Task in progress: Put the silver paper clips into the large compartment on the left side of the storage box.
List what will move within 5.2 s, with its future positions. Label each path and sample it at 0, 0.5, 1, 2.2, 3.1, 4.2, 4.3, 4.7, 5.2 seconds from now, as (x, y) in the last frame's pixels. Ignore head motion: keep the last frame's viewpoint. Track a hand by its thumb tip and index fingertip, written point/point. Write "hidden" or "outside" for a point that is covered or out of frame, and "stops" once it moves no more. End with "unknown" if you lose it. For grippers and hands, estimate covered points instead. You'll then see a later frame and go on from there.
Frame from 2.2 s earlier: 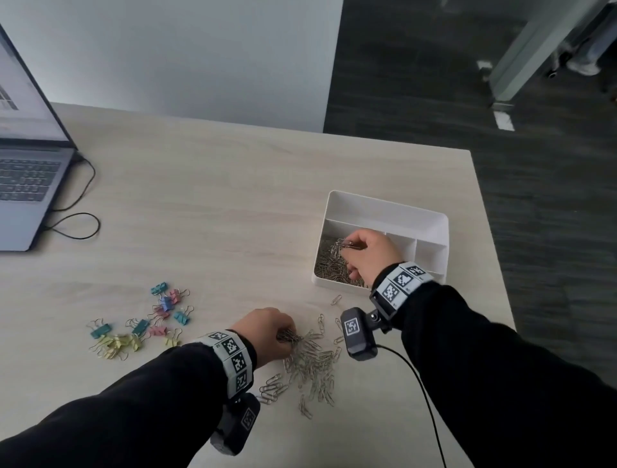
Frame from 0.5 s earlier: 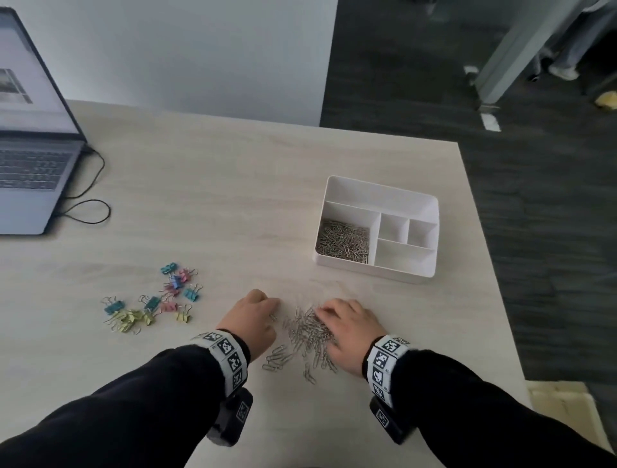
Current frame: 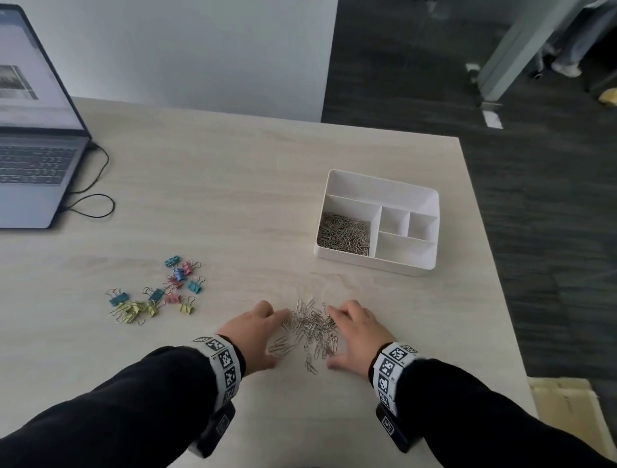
silver paper clips: (308, 332) (314, 328) (315, 321) (317, 329) (317, 329) (314, 314) (316, 315) (314, 314) (326, 318)
left hand: (279, 361)/(289, 309) (296, 349)/(288, 291) (312, 331)/(315, 303) (299, 309)/(304, 308) (352, 221)/(352, 207) (314, 352)/(298, 334) (310, 332)/(298, 326) (294, 340)/(285, 324) (298, 346)/(295, 291)
right hand: (324, 362)/(328, 305) (331, 353)/(342, 299) (317, 337)/(318, 310) (344, 227)/(345, 226) (360, 301)/(354, 296) (325, 338)/(325, 332) (329, 328)/(324, 321) (338, 328)/(339, 313) (325, 346)/(334, 292)

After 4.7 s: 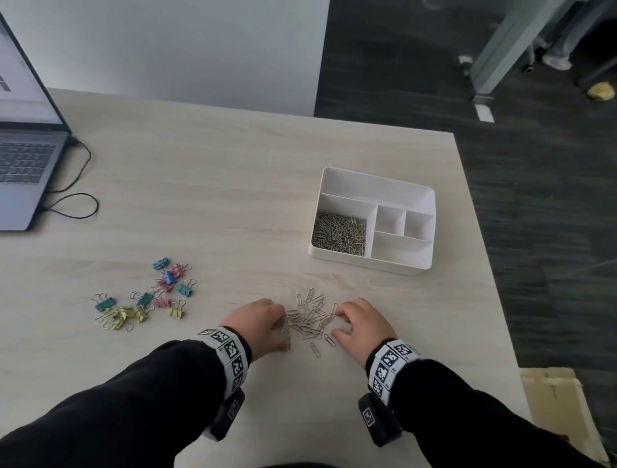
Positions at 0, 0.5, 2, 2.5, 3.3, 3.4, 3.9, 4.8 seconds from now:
silver paper clips: (309, 317) (322, 323) (322, 323) (322, 323) (322, 323) (322, 323) (322, 323) (317, 332)
left hand: (289, 343)/(280, 327) (293, 350)/(290, 293) (297, 307)/(296, 305) (291, 311)/(292, 307) (342, 237)/(342, 235) (349, 218)/(348, 214) (288, 282)/(299, 251) (283, 329)/(296, 317)
right hand: (334, 330)/(335, 315) (321, 349)/(329, 293) (343, 301)/(342, 300) (349, 235)/(351, 221) (358, 327)/(352, 319) (357, 330)/(351, 322) (348, 330)/(338, 319) (335, 335)/(330, 326)

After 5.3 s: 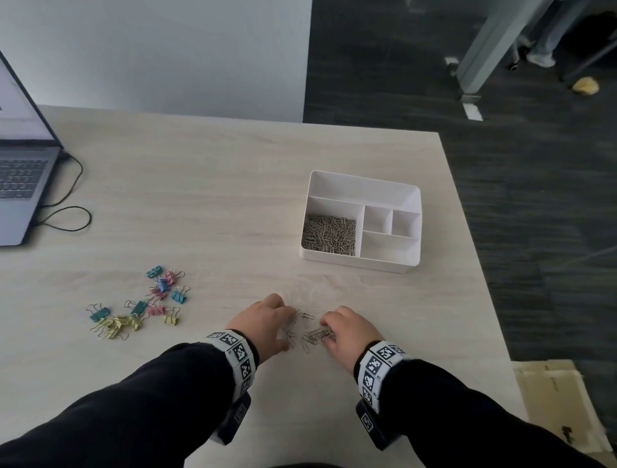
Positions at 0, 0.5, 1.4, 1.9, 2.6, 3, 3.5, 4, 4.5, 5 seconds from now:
silver paper clips: (308, 330) (306, 330) (311, 326) (334, 241) (329, 233) stops
left hand: (288, 343)/(294, 312) (294, 333)/(296, 324) (299, 320)/(297, 316) (329, 230)/(324, 232) (288, 324)/(287, 320) (308, 329)/(311, 327) (301, 343)/(304, 338) (302, 346)/(297, 342) (294, 305)/(293, 305) (325, 218)/(325, 212)
right hand: (325, 335)/(320, 321) (315, 336)/(306, 313) (321, 321)/(322, 316) (338, 239)/(340, 242) (337, 329)/(342, 327) (327, 314)/(330, 315) (332, 331)/(332, 331) (331, 347)/(338, 344) (337, 299)/(339, 292) (336, 256)/(334, 250)

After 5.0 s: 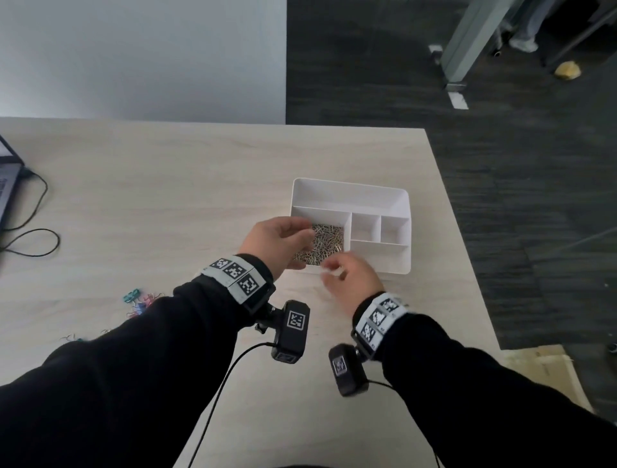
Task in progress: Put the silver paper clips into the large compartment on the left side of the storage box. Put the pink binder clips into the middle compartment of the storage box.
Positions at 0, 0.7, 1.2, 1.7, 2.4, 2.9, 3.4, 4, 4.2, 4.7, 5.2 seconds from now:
white storage box: (351, 226) (351, 226) (348, 227) (333, 236) (278, 252) stops
pink binder clips: (147, 302) (147, 302) (147, 302) (147, 302) (147, 302) (168, 305) (159, 319) (189, 322) (222, 309) (293, 279) (292, 284)
single pink binder clip: hidden hidden hidden hidden hidden hidden (122, 310) (175, 276) stops
teal binder clips: (93, 342) (93, 342) (93, 342) (93, 342) (83, 344) hidden hidden outside stops
left hand: (310, 234)/(310, 226) (224, 302)/(232, 299) (164, 326)/(171, 321) (75, 357)/(53, 339) (84, 337)/(95, 319) (133, 330)/(139, 319) (117, 325)/(125, 319) (162, 316)/(160, 311) (170, 309)/(174, 306) (155, 290)/(167, 283) (184, 271)/(194, 273)
right hand: (324, 271)/(322, 264) (300, 338)/(305, 333) (316, 266)/(306, 258) (284, 274)/(282, 275) (146, 312)/(128, 303) (160, 307)/(161, 296) (152, 316)/(142, 313) (169, 307)/(170, 307) (182, 317)/(184, 308) (286, 279)/(280, 268) (262, 283)/(256, 272)

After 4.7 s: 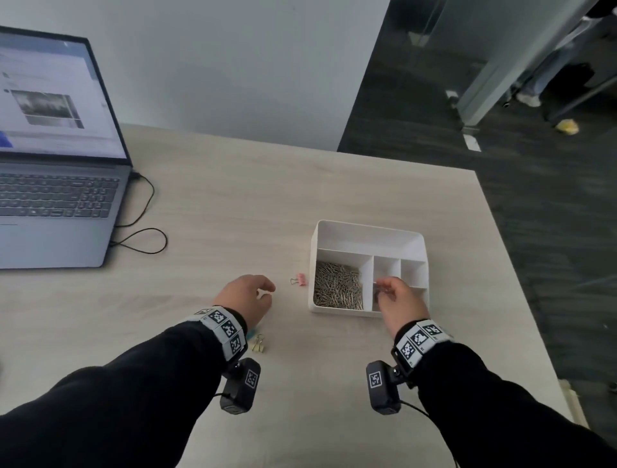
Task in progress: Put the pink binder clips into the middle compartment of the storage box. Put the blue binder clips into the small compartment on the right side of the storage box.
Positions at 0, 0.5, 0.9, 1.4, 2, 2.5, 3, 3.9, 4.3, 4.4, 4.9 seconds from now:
single pink binder clip: (300, 280) (299, 279) (321, 308) hidden hidden hidden hidden hidden hidden hidden hidden
teal binder clips: (241, 307) (241, 307) (241, 307) (241, 307) (246, 331) (242, 322) (240, 309) (341, 285) (411, 293) (411, 292) (379, 273)
teal binder clips: (177, 352) (177, 352) (177, 352) (177, 352) (150, 361) (196, 336) (207, 336) (304, 304) (394, 275) (400, 274) (377, 275)
left hand: (265, 294)/(274, 289) (290, 279)/(300, 281) (301, 311)/(310, 313) (201, 315)/(210, 311) (181, 352)/(184, 341) (196, 325)/(205, 328) (213, 330)/(211, 336) (292, 300)/(291, 305) (385, 273)/(384, 276) (392, 270)/(392, 274) (343, 281)/(347, 281)
right hand: (383, 294)/(374, 283) (369, 296)/(364, 285) (313, 311)/(311, 303) (363, 298)/(364, 291) (245, 334)/(234, 323) (245, 319)/(244, 322) (238, 310)/(235, 311) (348, 286)/(341, 285) (427, 292)/(423, 291) (429, 291)/(424, 289) (397, 268)/(389, 268)

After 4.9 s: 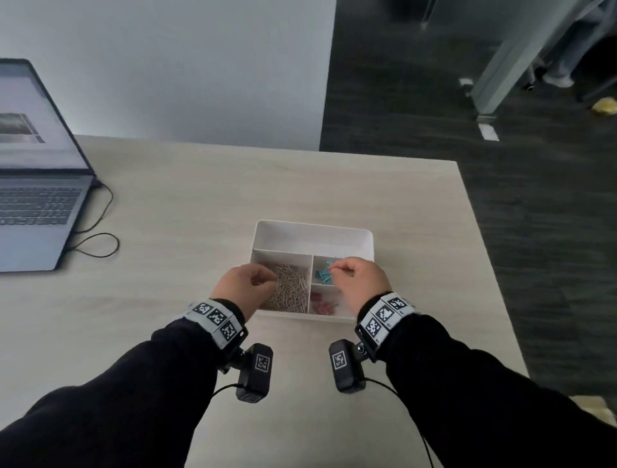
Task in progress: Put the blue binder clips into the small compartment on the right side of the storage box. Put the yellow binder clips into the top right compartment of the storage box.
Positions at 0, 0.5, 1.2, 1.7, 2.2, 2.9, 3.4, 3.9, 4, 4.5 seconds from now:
blue binder clip: (196, 306) (196, 306) (196, 306) (199, 319) (245, 359) (356, 275) (361, 279) stops
yellow binder clips: (200, 353) (200, 353) (205, 344) (201, 350) (212, 337) (231, 314) (321, 239) (352, 251) stops
left hand: (276, 283)/(279, 282) (162, 309)/(168, 309) (152, 370)/(166, 335) (154, 370)/(169, 332) (170, 366)/(176, 359) (231, 328)/(232, 322) (327, 246)/(330, 243) (352, 241)/(351, 229) (328, 235)/(331, 225) (253, 302)/(258, 297)
right hand: (335, 269)/(329, 269) (275, 287)/(270, 284) (188, 363)/(182, 353) (198, 329)/(189, 312) (239, 362)/(230, 360) (363, 271)/(359, 268) (375, 285)/(372, 279) (377, 282)/(374, 272) (375, 284)/(377, 270) (371, 308)/(361, 285)

